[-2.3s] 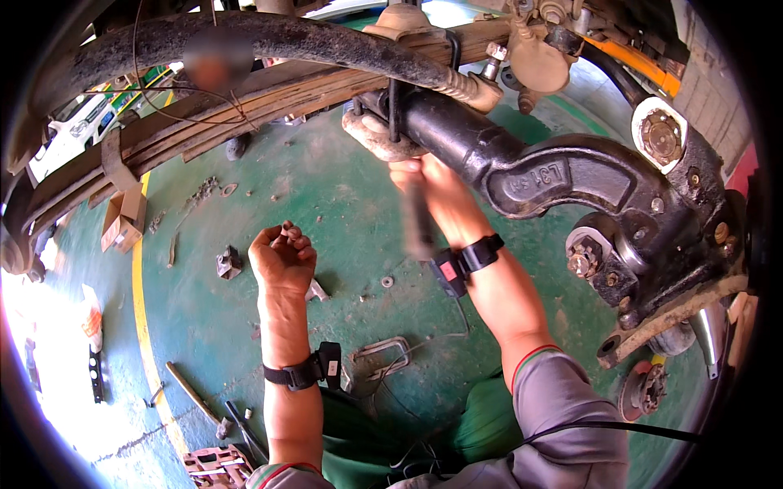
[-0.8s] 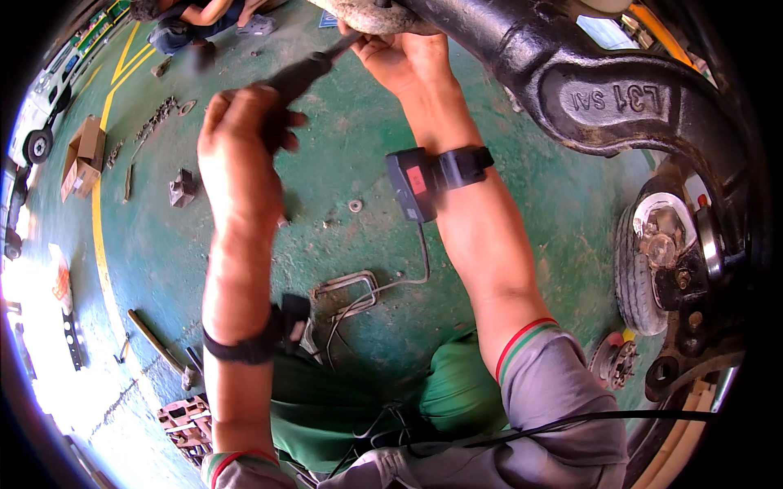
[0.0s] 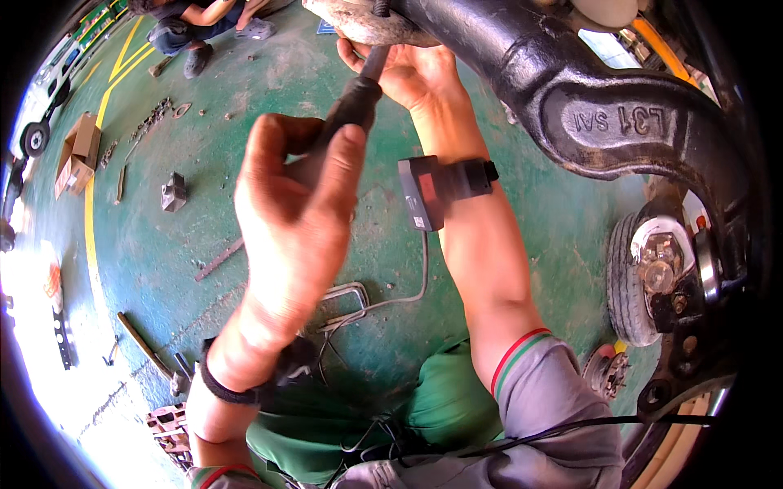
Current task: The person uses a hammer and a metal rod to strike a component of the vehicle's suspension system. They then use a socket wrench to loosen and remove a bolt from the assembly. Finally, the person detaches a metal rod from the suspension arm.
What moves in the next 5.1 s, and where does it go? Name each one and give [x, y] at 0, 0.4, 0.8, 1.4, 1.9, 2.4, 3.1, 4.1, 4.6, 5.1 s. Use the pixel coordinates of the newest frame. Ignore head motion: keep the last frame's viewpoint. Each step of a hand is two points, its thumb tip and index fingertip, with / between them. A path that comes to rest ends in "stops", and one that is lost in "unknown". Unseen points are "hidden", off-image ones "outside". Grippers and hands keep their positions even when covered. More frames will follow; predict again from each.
ratchet socket wrench with black handle: [355, 104] [307, 89] [247, 53] [259, 65] [384, 109] [301, 93] [298, 84] [339, 84] [291, 65] [267, 53]
left hand: [326, 120]/[316, 142] [314, 118]/[293, 156] [211, 48]/[216, 74] [204, 47]/[204, 82] [405, 158]/[362, 157] [334, 139]/[301, 142] [312, 124]/[278, 122] [346, 141]/[307, 141] [279, 86]/[247, 80] [223, 67]/[227, 42]

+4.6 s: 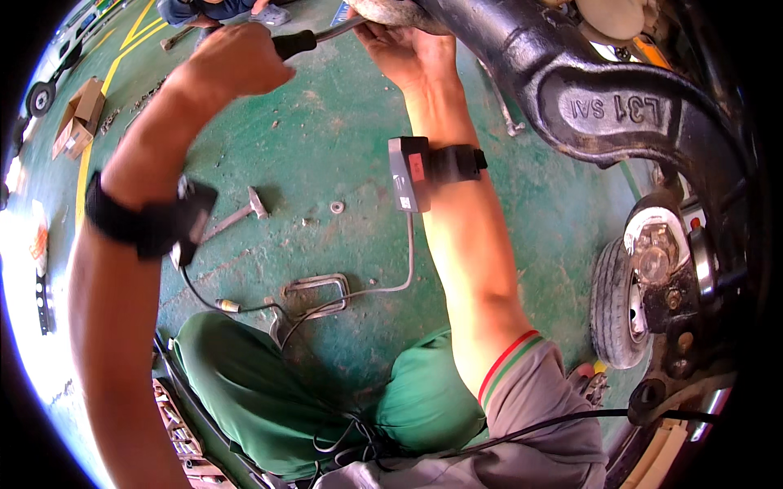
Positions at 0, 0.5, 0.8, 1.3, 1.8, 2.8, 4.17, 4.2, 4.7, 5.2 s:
ratchet socket wrench with black handle: [297, 43] [276, 29] [272, 46] [246, 13] [329, 66] [297, 61] [273, 99] [279, 96] [395, 52] [382, 50]
left hand: [282, 64]/[251, 55] [230, 38]/[238, 15] [263, 80]/[231, 73] [217, 34]/[218, 23] [262, 79]/[254, 80] [278, 93]/[249, 90] [291, 75]/[289, 71] [288, 78]/[286, 72] [248, 72]/[252, 59] [277, 35]/[291, 45]
right hand: outside outside outside outside outside outside [467, 6]/outside [471, 3]/outside [476, 12]/[436, 5] [489, 6]/[465, 1]

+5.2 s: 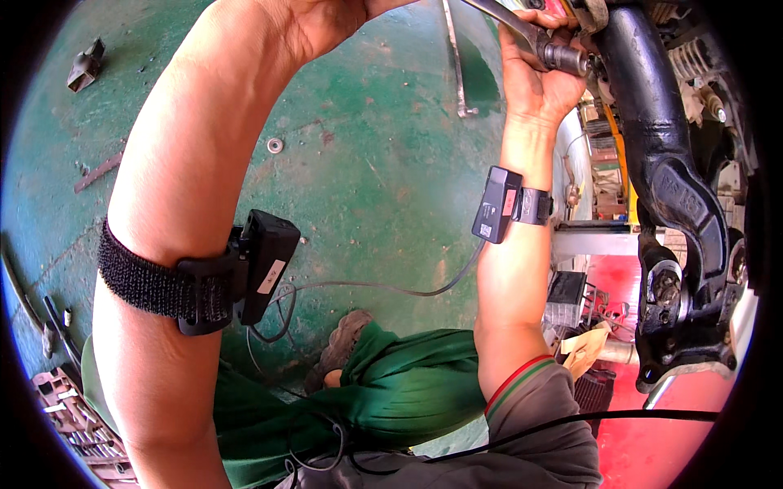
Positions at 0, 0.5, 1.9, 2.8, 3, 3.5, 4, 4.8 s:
ratchet socket wrench with black handle: [492, 10] [502, 15] outside outside outside [445, 10] [465, 29] [453, 21]
right hand: [588, 40]/[578, 24] [585, 33]/[575, 20] [580, 49]/[547, 10] [577, 46]/[561, 11] [573, 40]/[559, 9] [574, 42]/[560, 14] [581, 57]/[575, 27] [572, 41]/[561, 13]

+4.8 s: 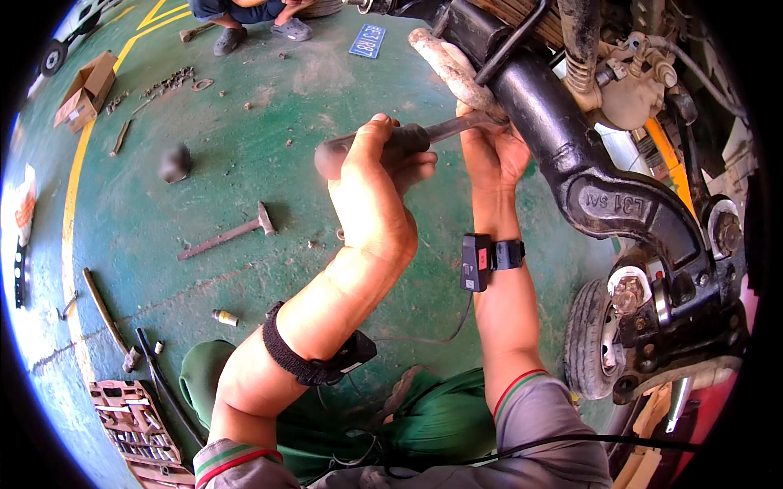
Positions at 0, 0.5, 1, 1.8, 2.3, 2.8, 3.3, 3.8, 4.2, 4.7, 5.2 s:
ratchet socket wrench with black handle: [411, 139] [463, 217] [477, 108] [467, 202] [424, 160] [405, 113] [370, 84] [419, 161] [461, 201] [424, 196] [388, 140]
left hand: [378, 120]/[392, 124] [503, 269]/[468, 209] [362, 78]/[374, 90] [485, 281]/[450, 245] [447, 233]/[414, 218] [387, 128]/[355, 146] [327, 59]/[317, 65] [371, 153]/[358, 141] [480, 276]/[450, 255] [471, 265]/[435, 259] [390, 221]/[369, 201]
right hand: [522, 99]/[505, 79] [523, 95]/[505, 79] [519, 81]/[502, 66] [512, 88]/[503, 86] [517, 83]/[499, 68] [515, 84]/[495, 70] [498, 77]/[474, 60] [521, 87]/[502, 68] [512, 92]/[487, 69] [517, 112]/[490, 90] [477, 124]/[478, 102]

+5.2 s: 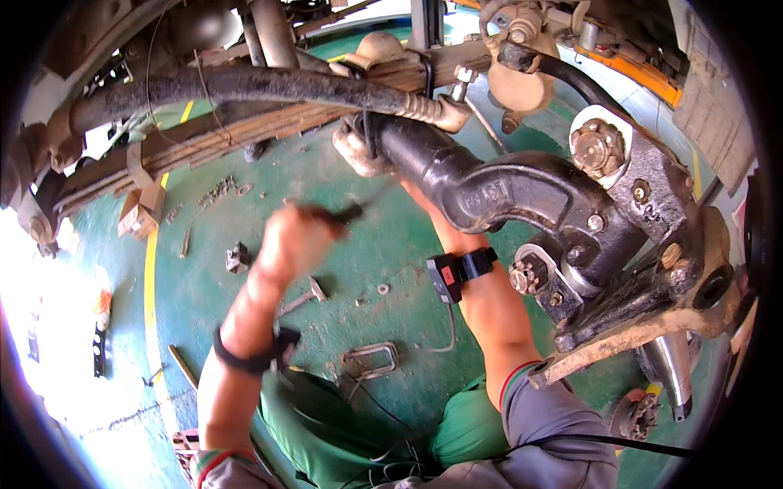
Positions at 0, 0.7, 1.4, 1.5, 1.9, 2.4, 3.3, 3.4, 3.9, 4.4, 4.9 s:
ratchet socket wrench with black handle: [350, 213] [409, 246] [369, 227] [411, 234] [324, 190] [323, 182] [405, 239] [370, 232] [411, 243] [432, 189] [418, 210]
small bottle with yellow label: [288, 374] [288, 374] [288, 374] [288, 374] [288, 374] [288, 374] [288, 374] [288, 374] [288, 374] [288, 374] [284, 356]
left hand: [367, 269]/[352, 259] [424, 314]/[400, 295] [382, 273]/[367, 270] [432, 296]/[408, 280] [329, 211]/[316, 209] [298, 204]/[296, 187] [399, 283]/[379, 267] [337, 233]/[334, 212] [300, 281]/[315, 275] [302, 383]/[288, 386] [294, 348]/[285, 349]
right hand: [416, 170]/[418, 149] [396, 176]/[405, 149] [461, 141]/[432, 126] [455, 141]/[425, 128] [435, 137]/[409, 128] [437, 139]/[415, 131] [436, 143]/[421, 138] [442, 145]/[428, 139] [440, 132]/[429, 130] [457, 119]/[455, 123] [430, 128]/[428, 131]

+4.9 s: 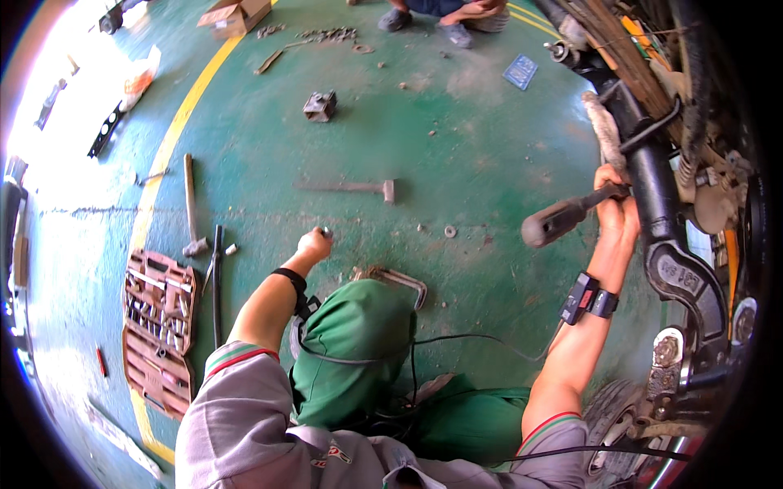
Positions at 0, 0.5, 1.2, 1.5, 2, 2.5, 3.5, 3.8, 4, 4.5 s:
ratchet socket wrench with black handle: [570, 213] [559, 203] [569, 224] [548, 136] [534, 138] [557, 229] [543, 200] [544, 181] [527, 119] [526, 105]
small bottle with yellow label: [325, 232] [359, 171] [424, 67] stops
left hand: [334, 229]/[322, 224] [500, 219]/[498, 165] [552, 278]/[542, 253] [520, 106]/[499, 115] [519, 97]/[505, 96] [555, 232]/[544, 217] [557, 243]/[537, 229] [543, 198]/[540, 180] [510, 114]/[506, 98] [527, 108]/[525, 94]
right hand: [632, 168]/[628, 168] [641, 167]/[636, 161] [653, 184]/[643, 157] [633, 147]/[616, 123] [596, 172]/[611, 160] [599, 191]/[612, 176] [592, 186]/[603, 175] [595, 183]/[605, 170] [593, 159]/[596, 146] [578, 166]/[582, 152]

